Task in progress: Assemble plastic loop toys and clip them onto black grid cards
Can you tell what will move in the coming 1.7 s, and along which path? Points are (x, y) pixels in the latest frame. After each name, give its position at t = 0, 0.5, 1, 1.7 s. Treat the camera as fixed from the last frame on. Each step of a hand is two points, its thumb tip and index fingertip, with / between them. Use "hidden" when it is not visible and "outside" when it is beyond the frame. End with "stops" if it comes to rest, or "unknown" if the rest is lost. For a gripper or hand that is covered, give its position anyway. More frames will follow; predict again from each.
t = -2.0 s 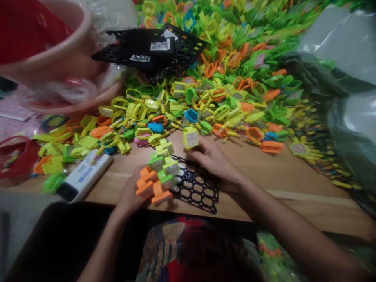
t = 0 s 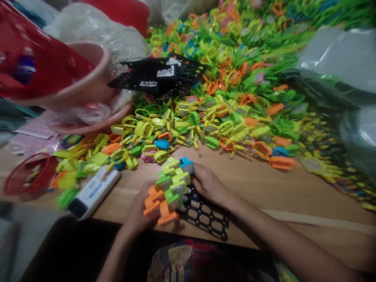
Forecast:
black grid card with clipped toys: (189, 205) (190, 200) (190, 197) (191, 193)
right hand: (195, 177)/(185, 178) (203, 178)/(195, 174) (248, 149)/(247, 138) (232, 164)/(224, 162)

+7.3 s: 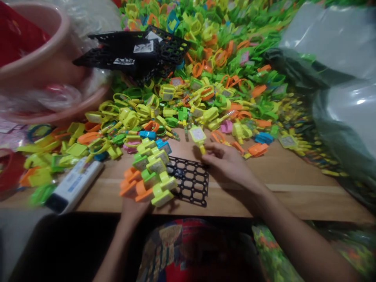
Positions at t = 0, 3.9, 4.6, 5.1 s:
black grid card with clipped toys: (170, 178) (167, 183) (156, 173) (160, 172)
blue loop toy: (163, 146) (159, 147) (149, 140) (152, 139)
yellow loop toy: (162, 197) (154, 200) (151, 189) (154, 192)
yellow loop toy: (167, 183) (160, 187) (154, 176) (156, 180)
yellow loop toy: (197, 137) (166, 173) (159, 162) (163, 163)
orange loop toy: hidden (174, 149) (165, 141) (169, 141)
green loop toy: hidden hidden (182, 165) (169, 192)
left hand: (154, 189)/(152, 187) (148, 185)/(144, 185) (144, 186)/(143, 179) (144, 184)/(140, 182)
right hand: (202, 157)/(200, 150) (182, 138)/(177, 139) (179, 178)/(173, 178) (176, 194)/(167, 198)

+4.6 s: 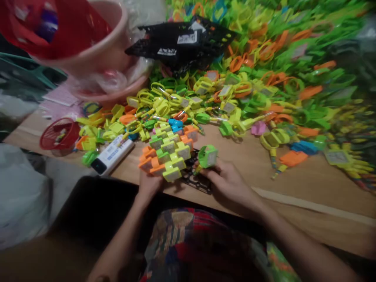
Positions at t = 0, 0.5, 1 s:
green loop toy: (207, 157) (189, 179) (181, 178)
right hand: (202, 169)/(196, 168) (196, 183)/(186, 184) (274, 167)/(282, 167)

